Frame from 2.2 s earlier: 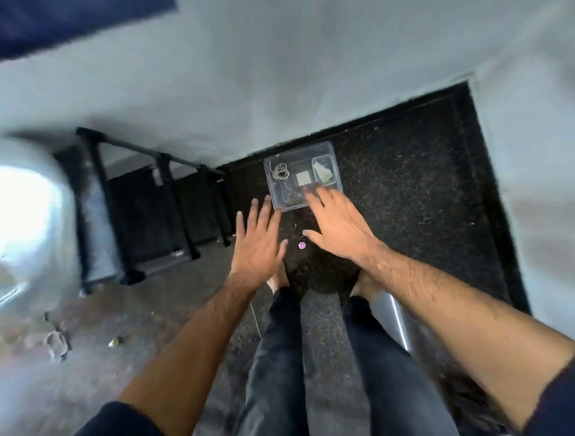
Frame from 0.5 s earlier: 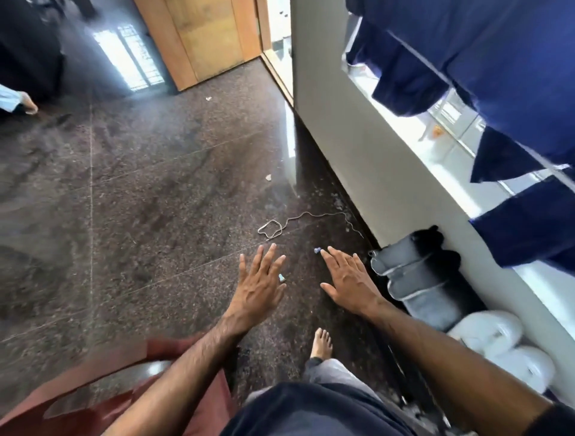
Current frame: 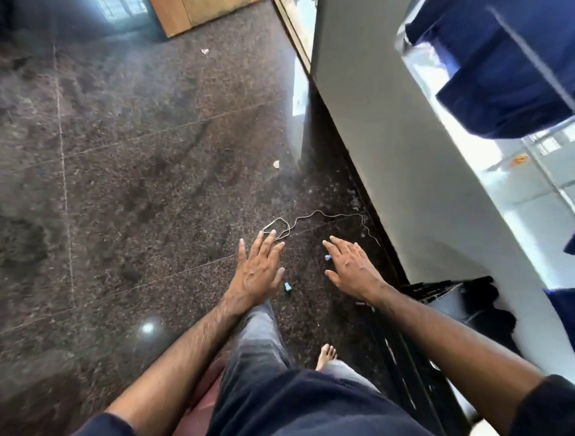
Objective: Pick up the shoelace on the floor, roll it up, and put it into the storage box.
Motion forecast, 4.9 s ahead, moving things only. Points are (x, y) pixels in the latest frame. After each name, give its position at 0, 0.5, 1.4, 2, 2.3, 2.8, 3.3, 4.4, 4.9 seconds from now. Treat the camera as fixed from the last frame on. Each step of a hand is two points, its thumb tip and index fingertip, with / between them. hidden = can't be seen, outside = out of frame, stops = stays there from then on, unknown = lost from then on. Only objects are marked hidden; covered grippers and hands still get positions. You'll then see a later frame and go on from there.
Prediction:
white shoelace: (295, 221) (295, 221) (292, 221) (290, 190) (295, 176) (384, 215) outside outside outside
left hand: (282, 269)/(280, 243) (266, 224)/(266, 211) (274, 243)/(274, 232) (276, 205)/(286, 196) (292, 178)/(303, 175) outside/(518, 206) unknown
right hand: (326, 270)/(327, 239) (294, 226)/(298, 214) (284, 229)/(286, 230) (281, 206)/(275, 203) (290, 175)/(293, 172) outside outside outside unknown

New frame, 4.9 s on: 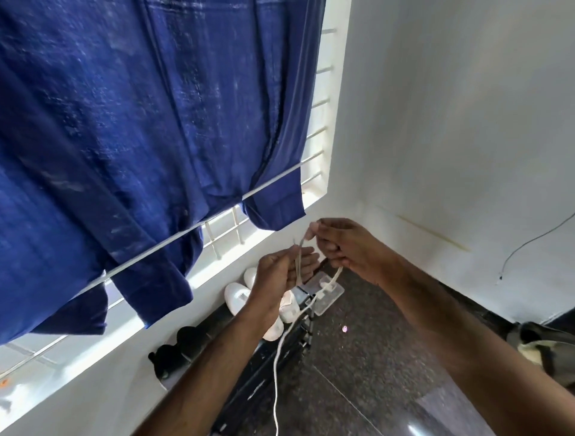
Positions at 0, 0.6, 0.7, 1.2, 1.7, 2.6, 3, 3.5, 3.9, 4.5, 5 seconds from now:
white shoelace: (304, 274) (347, 249) (341, 243) (348, 245) (343, 237) (364, 243) (350, 227) (363, 230) (379, 220) (410, 222) (395, 199)
left hand: (298, 247)/(313, 254) (344, 234)/(358, 241) (334, 226)/(348, 229) (348, 225)/(362, 233) (337, 217)/(355, 220) (364, 222)/(380, 232) (342, 207)/(362, 211) (357, 215)/(372, 219) (373, 203)/(397, 210) (404, 205)/(412, 220) (399, 191)/(401, 200)
right hand: (312, 226)/(308, 240) (357, 199)/(357, 216) (354, 220)/(347, 235) (347, 214)/(355, 231) (350, 261)/(343, 273) (373, 211)/(373, 226) (358, 257)/(350, 270) (372, 215)/(368, 230) (393, 232)/(388, 241) (419, 216)/(410, 215) (396, 204)/(392, 206)

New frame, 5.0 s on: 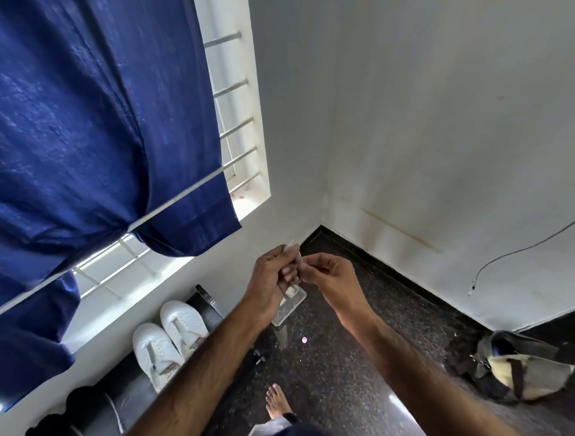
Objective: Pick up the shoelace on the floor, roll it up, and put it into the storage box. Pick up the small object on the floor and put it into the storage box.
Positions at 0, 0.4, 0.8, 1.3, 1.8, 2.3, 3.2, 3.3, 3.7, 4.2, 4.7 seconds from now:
white shoelace: (295, 259) (289, 227) (295, 221) (288, 273) (276, 306) (274, 313) stops
small pink stamp: (304, 340) (304, 340) (304, 340) (304, 340) (304, 340) (304, 340) (304, 340) (304, 340) (304, 340) (309, 329) (300, 288)
left hand: (299, 247)/(299, 264) (292, 211)/(290, 218) (290, 212)/(300, 211) (288, 265)/(290, 266) (276, 302)/(273, 307) (271, 309)/(265, 309) (272, 314)/(266, 308) (275, 318)/(270, 312) (297, 345)/(294, 338) (297, 342)/(292, 332) (291, 315)/(286, 313)
right hand: (299, 264)/(295, 264) (294, 219)/(281, 228) (297, 219)/(297, 216) (289, 264)/(289, 266) (276, 299)/(283, 302) (274, 307)/(276, 306) (283, 306)/(282, 303) (288, 307)/(285, 307) (309, 341)/(305, 336) (308, 330)/(309, 326) (298, 288)/(299, 289)

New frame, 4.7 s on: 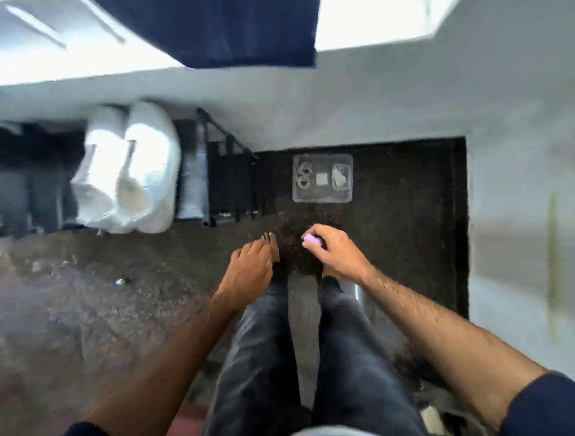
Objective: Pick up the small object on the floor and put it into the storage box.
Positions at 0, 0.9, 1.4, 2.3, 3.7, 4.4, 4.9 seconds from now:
small pink stamp: (313, 240) (17, 335) hidden hidden outside (43, 343) (228, 335)
small light blue stamp: (121, 281) (121, 281) (121, 281) hidden outside outside (121, 338)
small violet-blue stamp: (103, 231) (103, 231) (103, 231) (103, 231) outside (12, 336) (199, 318)
left hand: (268, 263)/(271, 248) (1, 426)/(20, 399) outside (110, 277)/(106, 276) outside outside (141, 333)/(145, 324)
right hand: (306, 243)/(308, 244) outside/(4, 356) outside (95, 242)/(92, 235) outside outside (184, 329)/(194, 325)

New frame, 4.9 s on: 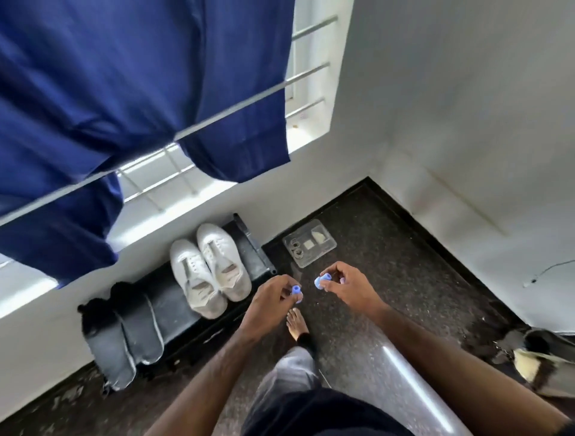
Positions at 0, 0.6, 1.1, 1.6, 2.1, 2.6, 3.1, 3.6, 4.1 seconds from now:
small pink stamp: (342, 280) (360, 223) hidden hidden hidden (321, 243) (316, 253) stops
small light blue stamp: (296, 291) (323, 232) (321, 239) (309, 256) stops
small violet-blue stamp: (322, 280) (345, 227) (331, 236) (314, 252) (311, 255) stops
left hand: (301, 296)/(299, 291) (326, 234)/(325, 231) (320, 240)/(320, 238) (308, 257)/(305, 255) (308, 257)/(305, 255) (306, 259)/(305, 255) stops
right hand: (320, 285)/(323, 280) (348, 224)/(346, 224) (334, 232)/(334, 234) (316, 251)/(315, 250) (313, 256)/(311, 252) (319, 247)/(319, 243) (318, 252)/(315, 252) stops

